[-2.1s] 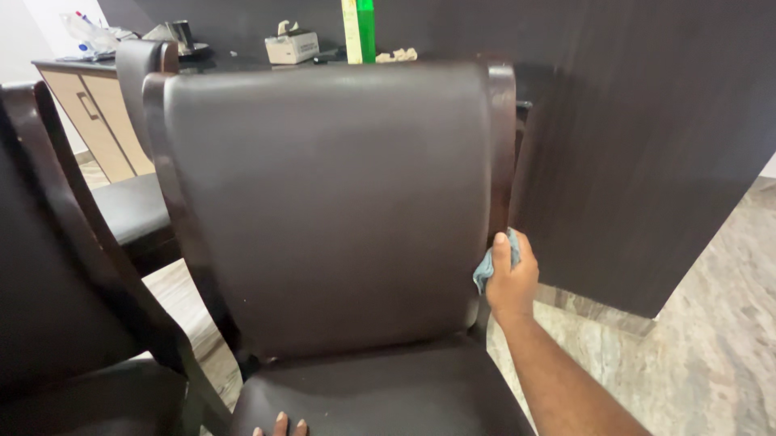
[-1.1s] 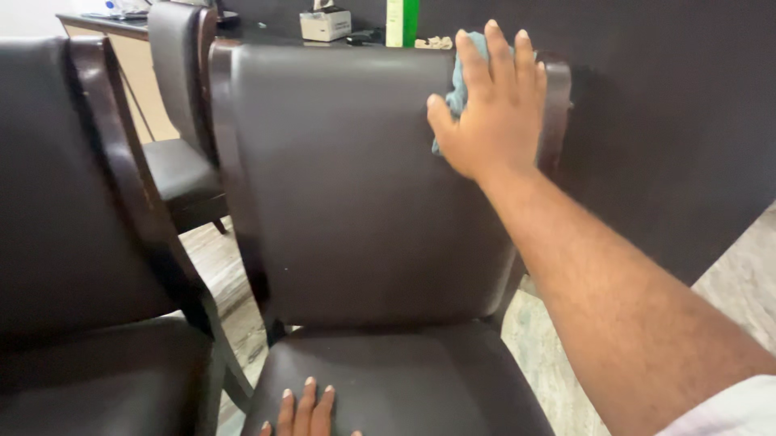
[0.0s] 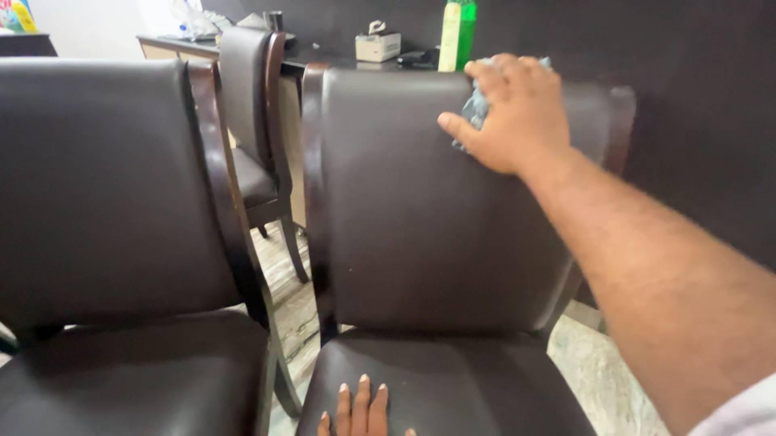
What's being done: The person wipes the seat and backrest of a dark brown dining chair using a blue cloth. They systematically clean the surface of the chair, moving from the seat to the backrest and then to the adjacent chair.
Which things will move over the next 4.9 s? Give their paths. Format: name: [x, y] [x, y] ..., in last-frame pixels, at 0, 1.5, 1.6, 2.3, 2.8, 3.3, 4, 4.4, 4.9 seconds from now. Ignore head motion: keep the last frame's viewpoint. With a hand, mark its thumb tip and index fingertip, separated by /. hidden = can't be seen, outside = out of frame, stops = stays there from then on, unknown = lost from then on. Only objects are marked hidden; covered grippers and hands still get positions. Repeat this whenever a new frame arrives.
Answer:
blue fringed cloth: [491, 97] [408, 110] [419, 112] [340, 102] [344, 171] [353, 272] [365, 339] [377, 374] [390, 371]
left hand: [402, 416]/[378, 390] [425, 166]/[397, 117] [441, 123]/[410, 67] [341, 56]/[337, 70] [325, 113]/[323, 139] [325, 226]/[325, 233] [360, 346]/[330, 352] [381, 363]/[350, 356] [389, 394]/[361, 388]
right hand: [446, 123]/[474, 66] [428, 127]/[407, 62] [427, 126]/[414, 53] [443, 87]/[480, 66] [451, 90]/[487, 66] [452, 92]/[489, 71] [436, 122]/[466, 67] [372, 392]/[361, 328] [401, 397]/[399, 378]

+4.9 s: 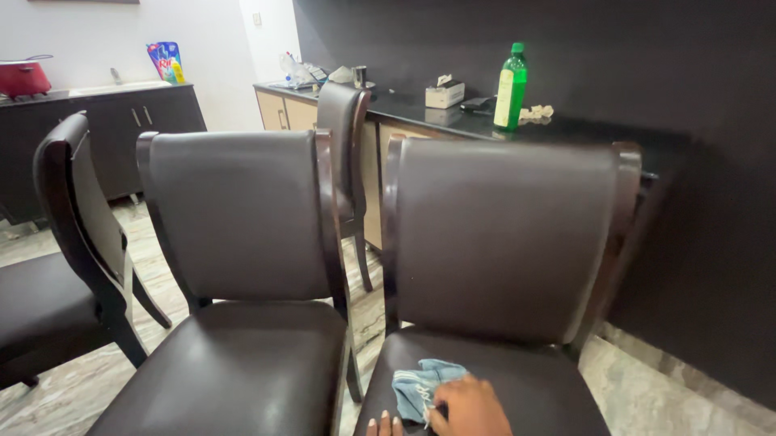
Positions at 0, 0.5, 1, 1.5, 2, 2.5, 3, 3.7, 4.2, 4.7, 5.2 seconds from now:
blue fringed cloth: [428, 388] [431, 405] [514, 365] [481, 427] [501, 406] outside [549, 427] outside outside [429, 381] [432, 373]
left hand: [425, 409]/[402, 397] [422, 419]/[402, 408] [418, 431]/[404, 419] outside/[407, 424] outside/[409, 427] outside/[413, 425] outside/[405, 428] outside/[405, 413] outside/[477, 400] [456, 410]/[441, 368] [465, 399]/[448, 360]
right hand: [434, 410]/[435, 394] [425, 418]/[431, 387] [494, 373]/[512, 349] outside/[469, 404] [480, 431]/[498, 388] outside/[471, 423] outside/[549, 403] outside outside outside outside

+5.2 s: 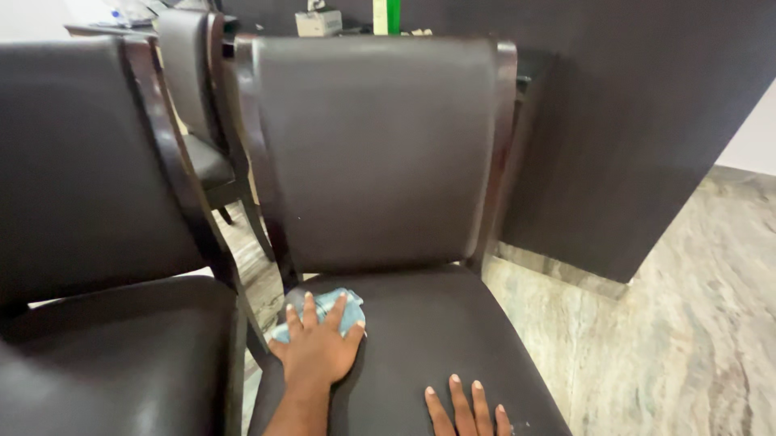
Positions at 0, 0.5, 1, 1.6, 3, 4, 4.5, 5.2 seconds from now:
blue fringed cloth: [325, 315] [340, 312] [370, 292] [341, 293] [312, 391] outside outside outside
dark brown dining chair: [103, 288] [103, 288] [103, 288] [103, 288] [103, 288] [103, 288] [103, 288] [118, 318]
left hand: [359, 328]/[339, 297] [423, 346]/[386, 304] [409, 310]/[382, 276] [367, 304]/[359, 279] [339, 413]/[321, 371] outside outside outside
right hand: [429, 414]/[436, 387] [444, 410]/[442, 383] [446, 406]/[447, 381] outside/[444, 377] [409, 415]/[433, 359] [422, 375]/[435, 341] unknown

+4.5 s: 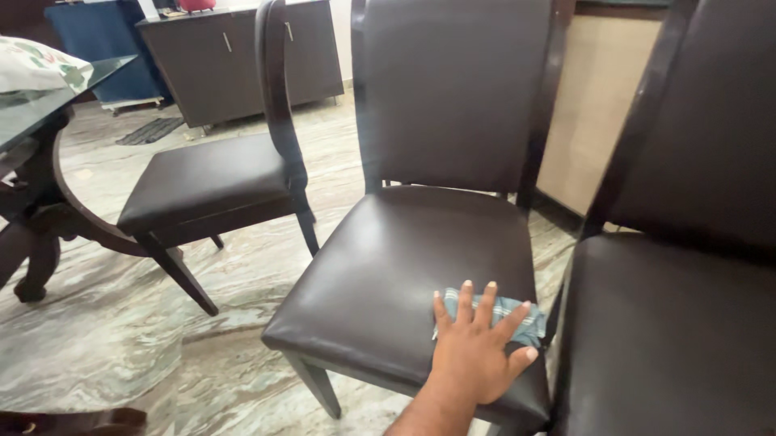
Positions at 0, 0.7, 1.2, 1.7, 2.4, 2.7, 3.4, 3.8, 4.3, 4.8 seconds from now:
blue fringed cloth: [491, 317] [408, 301] [400, 294] [396, 300] [449, 276] [440, 291] [453, 270] [412, 295] [510, 266] [432, 305]
dark brown dining chair: [443, 200] [442, 211] [442, 208] [419, 204] [406, 209] stops
left hand: [531, 355]/[520, 304] [327, 275]/[305, 261] [308, 283]/[287, 303] [294, 307]/[274, 330] [387, 322]/[360, 281] [389, 334]/[365, 286] [381, 328]/[364, 291] stops

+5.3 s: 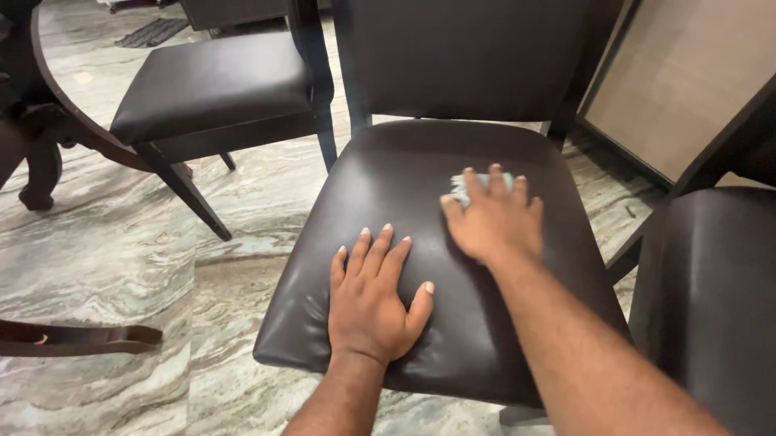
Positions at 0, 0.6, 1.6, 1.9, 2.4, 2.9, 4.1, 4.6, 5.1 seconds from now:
blue fringed cloth: [483, 194] [438, 230] [445, 237] [425, 244] [445, 246] [442, 253] [320, 217] [315, 260] [386, 224]
left hand: [425, 286]/[403, 240] [437, 289]/[410, 244] [431, 283]/[405, 261] [425, 288]/[412, 239] [429, 284]/[394, 231] [442, 292]/[421, 241] [383, 212]/[334, 179] [385, 266]/[328, 230] [467, 252]/[415, 196]
right hand: [451, 198]/[470, 168] [449, 274]/[462, 230] [459, 247]/[470, 207] [461, 251]/[470, 206] [489, 242]/[486, 215] [493, 265]/[491, 226] [505, 288]/[542, 242] stops

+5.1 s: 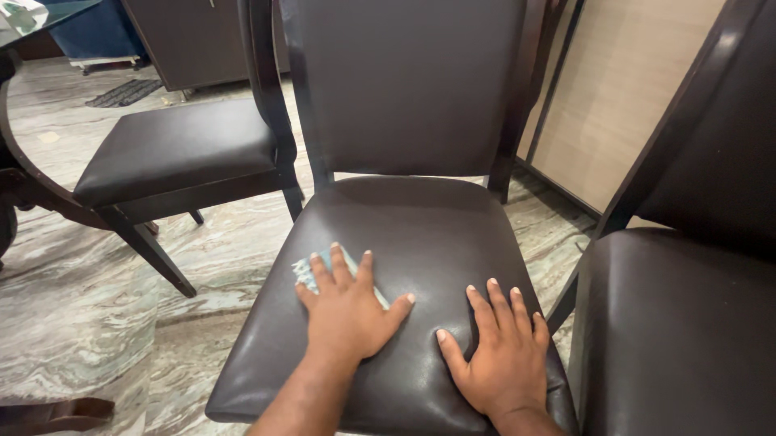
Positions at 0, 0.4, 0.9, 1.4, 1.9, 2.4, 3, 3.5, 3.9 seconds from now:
blue fringed cloth: [336, 279] [413, 277] [378, 279] [267, 309] [247, 366] [205, 402] [204, 384] [254, 433] [300, 434]
left hand: [410, 301]/[363, 250] [484, 314]/[446, 258] [411, 304]/[399, 266] [308, 313]/[277, 285] [303, 367]/[260, 341] [227, 396]/[164, 394] [192, 388]/[198, 393] [277, 425]/[282, 424] [304, 427]/[323, 424]

